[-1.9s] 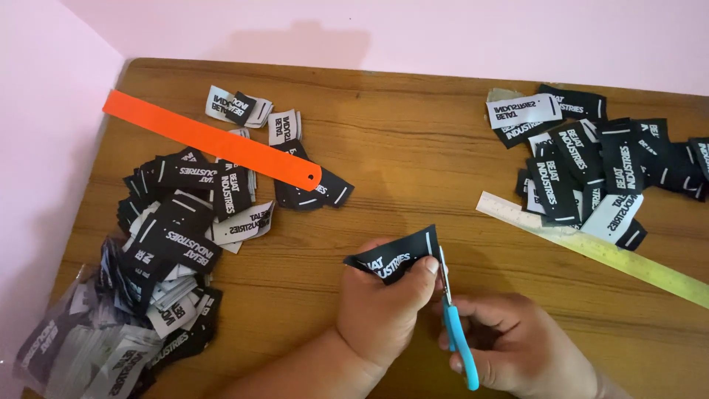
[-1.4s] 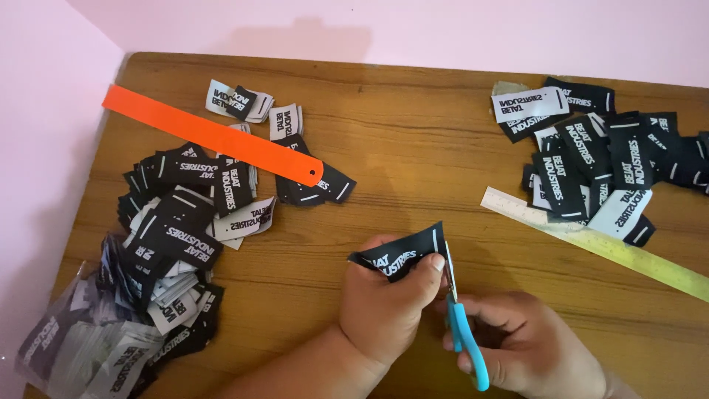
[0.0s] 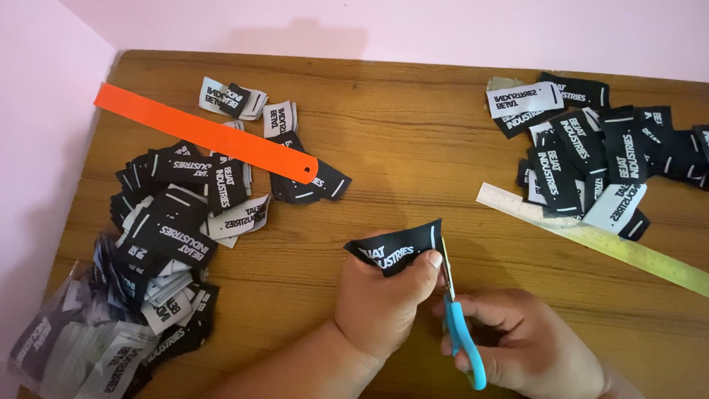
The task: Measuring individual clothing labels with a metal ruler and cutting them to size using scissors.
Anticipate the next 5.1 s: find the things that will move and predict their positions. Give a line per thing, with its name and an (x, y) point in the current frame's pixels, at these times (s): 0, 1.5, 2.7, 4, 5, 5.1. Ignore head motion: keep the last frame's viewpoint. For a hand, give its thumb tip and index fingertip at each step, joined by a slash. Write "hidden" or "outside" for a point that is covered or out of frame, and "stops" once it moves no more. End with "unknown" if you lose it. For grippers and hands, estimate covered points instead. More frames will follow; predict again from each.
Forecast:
black clothing label with white reverse: (398, 249) (398, 247) (397, 248) (397, 265) (392, 263) (390, 263)
right hand: (449, 364)/(434, 326) (454, 362)/(437, 333) (448, 364)/(430, 327) (442, 354)/(434, 342) (432, 349)/(421, 322) (430, 346)/(426, 334)

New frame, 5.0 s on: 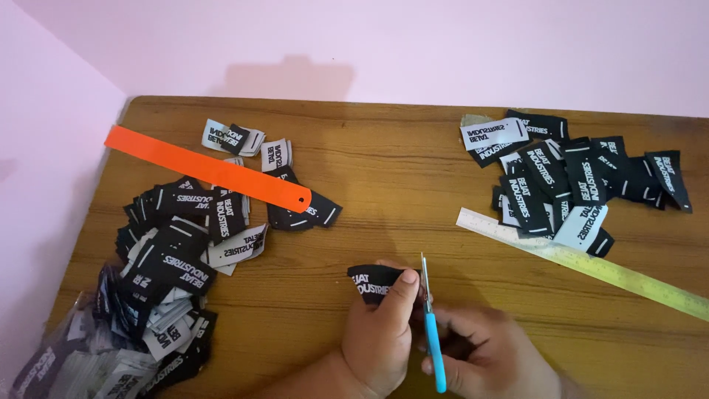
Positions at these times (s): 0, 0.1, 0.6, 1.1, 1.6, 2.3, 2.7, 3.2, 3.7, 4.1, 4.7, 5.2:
blue-handled scissors: (430, 319) (429, 320) (426, 321) (427, 322) (425, 322) (425, 322) (424, 320) (434, 322) (432, 323) (455, 285) (470, 266) (466, 257)
black clothing label with white reverse: (379, 284) (378, 284) (379, 284) (379, 287) (378, 286) (377, 285) (376, 284) (382, 286) (381, 287) (375, 277) (417, 309) (455, 334)
left hand: (407, 273)/(413, 288) (407, 272)/(420, 290) (410, 273)/(417, 288) (411, 274)/(418, 289) (409, 273)/(416, 285) (407, 274)/(414, 284) (407, 273)/(415, 287) (413, 278)/(413, 281) (412, 280)/(416, 287) (417, 284)/(403, 277) (459, 309)/(430, 330) (490, 360)/(490, 356)
right hand: (418, 365)/(408, 339) (417, 362)/(413, 350) (411, 358)/(412, 351) (408, 357)/(404, 344) (411, 362)/(410, 340) (413, 363)/(410, 346) (414, 357)/(407, 340) (427, 367)/(434, 361) (415, 370)/(418, 355) (443, 321)/(467, 271) (472, 300)/(457, 291) (471, 323)/(463, 334)

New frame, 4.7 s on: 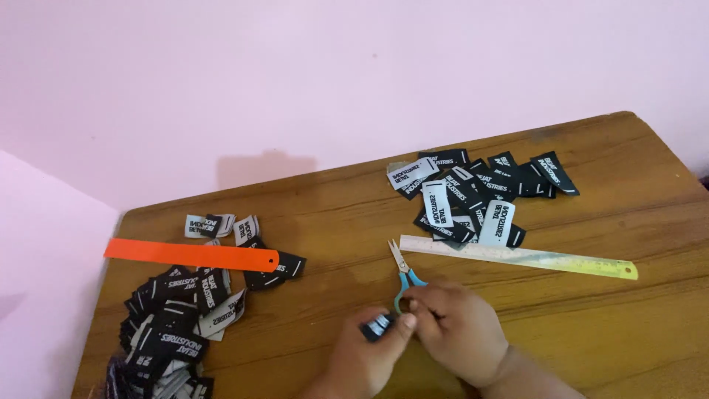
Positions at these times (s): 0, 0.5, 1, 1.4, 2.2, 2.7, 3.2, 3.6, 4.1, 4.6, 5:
blue-handled scissors: (407, 278) (394, 269) stops
metal ruler: (517, 257) (517, 257) (517, 257) (517, 257) (514, 296) (517, 314) (488, 296) (497, 294) (514, 298) stops
black clothing label with white reverse: (379, 326) (404, 335) (423, 333) (403, 330) (394, 336) (381, 320) (382, 312) (394, 319) (409, 327) stops
left hand: (412, 317)/(393, 341) (436, 349)/(438, 347) (452, 384)/(407, 376) (390, 308)/(404, 313) (392, 306)/(398, 307) (371, 292)/(378, 299) (358, 301)/(370, 283) (389, 301)/(399, 291) (409, 312)/(419, 316) (412, 312)/(426, 317) (416, 317)/(430, 314)
right hand: (413, 304)/(404, 301) (408, 320)/(409, 332) (433, 291)/(432, 297) (409, 311)/(402, 313) (458, 275)/(460, 267) (460, 271)/(461, 262) (426, 299)/(429, 280) (418, 314)/(424, 286) (419, 317)/(412, 291) (424, 312)/(420, 297) (423, 312)/(426, 305)

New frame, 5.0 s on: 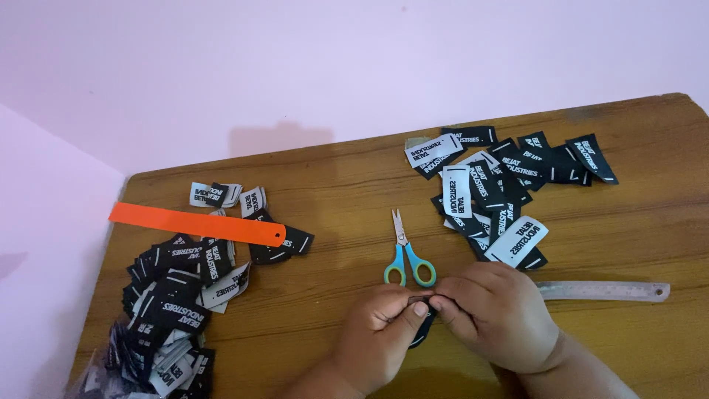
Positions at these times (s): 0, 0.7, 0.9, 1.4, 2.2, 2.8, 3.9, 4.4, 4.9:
metal ruler: (539, 292) (541, 289) (563, 292) (577, 305) (574, 330) (575, 336) (545, 296) (507, 290) (487, 269)
black clothing label with white reverse: (421, 317) (424, 316) (440, 299) (474, 234) (482, 234) stops
black clothing label with white lettering: hidden hidden hidden hidden (260, 255) (263, 243) (359, 253) (388, 311) (367, 286)
left hand: (426, 304)/(441, 301) (431, 310)/(440, 306) (439, 325)/(424, 336) (430, 326)/(438, 321) (384, 307)/(393, 299) (280, 254)/(291, 257) (371, 267)/(355, 241) (382, 307)/(408, 289) (372, 264)/(372, 267)
right hand: (435, 299)/(437, 292) (439, 296)/(439, 293) (450, 278)/(461, 282) (458, 258)/(489, 213) (449, 260)/(475, 262) (452, 265)/(475, 274) (437, 276)/(441, 248) (416, 298)/(418, 278) (391, 364)/(413, 371)

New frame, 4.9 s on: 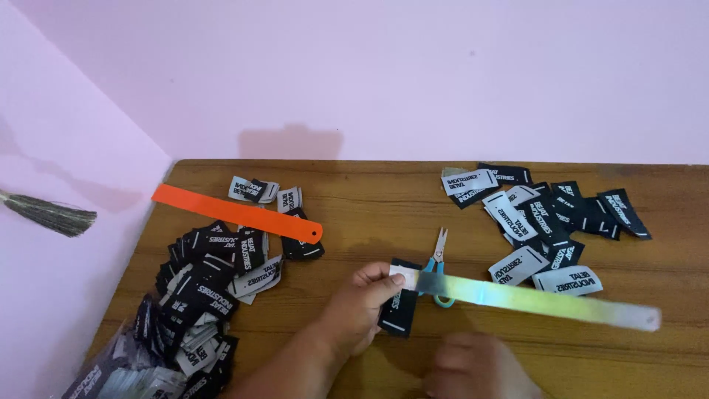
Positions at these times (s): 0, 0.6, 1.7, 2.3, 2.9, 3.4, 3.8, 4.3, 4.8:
metal ruler: (524, 299) (569, 336) (563, 325) (571, 324) (579, 328) (583, 327) (582, 328) (581, 329) (574, 332)
black clothing label with white lettering: (400, 298) (433, 317) (436, 325) (435, 326) (437, 327) (436, 326) (436, 325) (437, 323) (441, 331)
left hand: (403, 278)/(403, 281) (422, 305)/(429, 302) (426, 314)/(424, 304) (425, 316)/(424, 302) (427, 317)/(424, 305) (426, 314)/(422, 302) (425, 314)/(421, 303) (425, 311)/(423, 304) (425, 308)/(423, 304)
right hand: (417, 378)/(437, 389) (454, 310)/(451, 337) (463, 313)/(444, 305) (464, 317)/(455, 304) (466, 318)/(450, 308) (461, 317)/(440, 308) (463, 315)/(448, 303) (462, 315)/(447, 301) (449, 328)/(446, 294)

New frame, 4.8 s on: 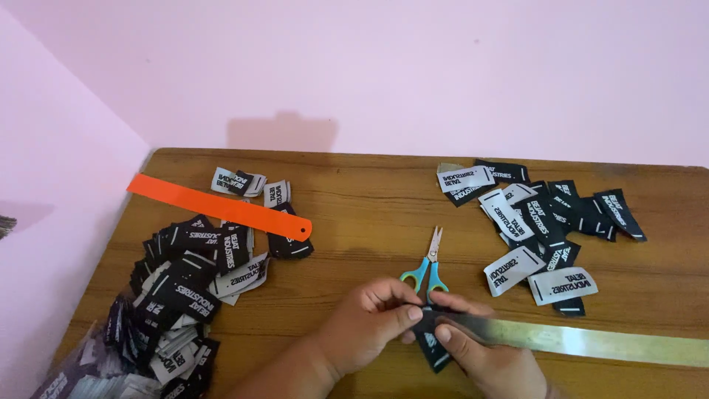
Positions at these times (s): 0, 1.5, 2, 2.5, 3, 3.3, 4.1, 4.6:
metal ruler: (572, 340) (547, 319) (536, 313) (536, 313) (540, 311) (543, 310) (537, 304) (552, 302)
black clothing label with white lettering: (435, 338) (430, 300) (436, 302) (437, 300) (437, 299) (439, 303) (435, 300) (433, 304)
left hand: (418, 312)/(416, 308) (402, 288)/(400, 284) (402, 292)/(408, 283) (403, 293)/(409, 279) (402, 293)/(407, 279) (403, 297)/(405, 287) stops
right hand: (443, 332)/(440, 296) (464, 303)/(461, 309) (480, 302)/(476, 299) (478, 304)/(475, 296) (478, 301)/(474, 298) (480, 301)/(475, 297) (475, 296)/(463, 296) (469, 294)/(465, 287)

